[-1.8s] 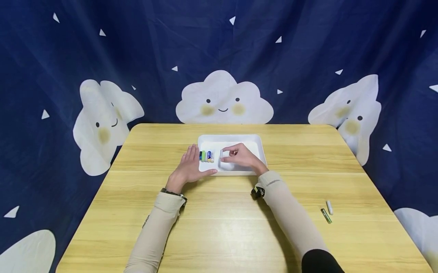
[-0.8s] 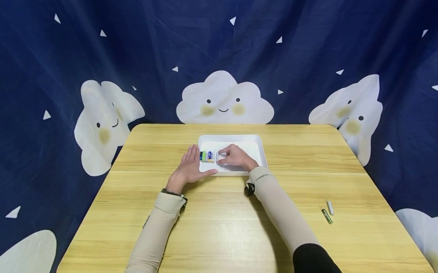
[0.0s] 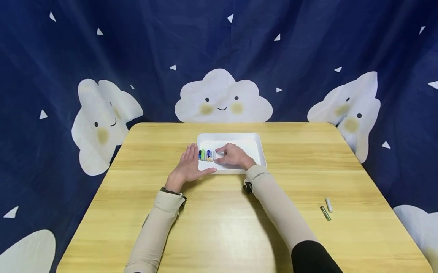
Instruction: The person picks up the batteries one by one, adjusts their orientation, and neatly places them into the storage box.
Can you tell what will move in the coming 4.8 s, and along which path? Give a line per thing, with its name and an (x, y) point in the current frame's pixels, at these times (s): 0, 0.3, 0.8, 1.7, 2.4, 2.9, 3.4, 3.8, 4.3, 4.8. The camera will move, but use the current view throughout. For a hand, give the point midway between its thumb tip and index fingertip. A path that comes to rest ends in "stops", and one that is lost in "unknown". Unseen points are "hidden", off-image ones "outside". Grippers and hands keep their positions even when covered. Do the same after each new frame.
green and black battery: (326, 213) (326, 213) (326, 213) (326, 213) (326, 213) (320, 211) (314, 208) (309, 207) (300, 204) (303, 204)
right hand: (213, 157) (215, 155) (236, 149) (306, 188) (326, 209) (326, 210) (321, 210) (308, 212) (300, 207) (302, 211)

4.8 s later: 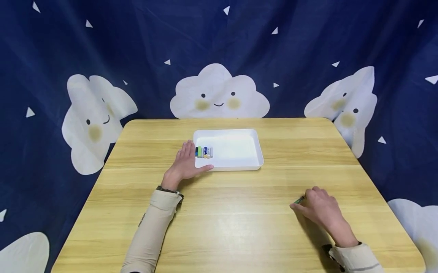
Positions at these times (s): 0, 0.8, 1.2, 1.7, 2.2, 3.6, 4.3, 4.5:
green and black battery: (300, 200) (275, 175) (254, 157) (233, 147) (222, 148) (214, 152) stops
right hand: (299, 207) (274, 178) (253, 160) (231, 149) (221, 149) (212, 154) (217, 151) (226, 150)

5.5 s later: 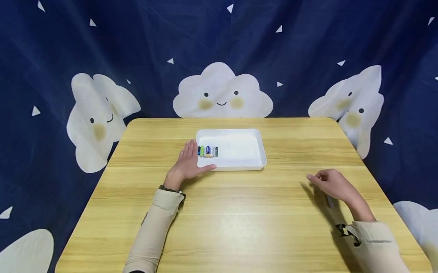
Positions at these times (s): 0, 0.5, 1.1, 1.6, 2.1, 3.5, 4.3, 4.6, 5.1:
light gray battery: (330, 201) (330, 201) (334, 200) hidden hidden (252, 151) (226, 150) (223, 152) hidden
right hand: (311, 181) (330, 196) (332, 203) (337, 202) (333, 205) (251, 155) (225, 152) (221, 154) unknown

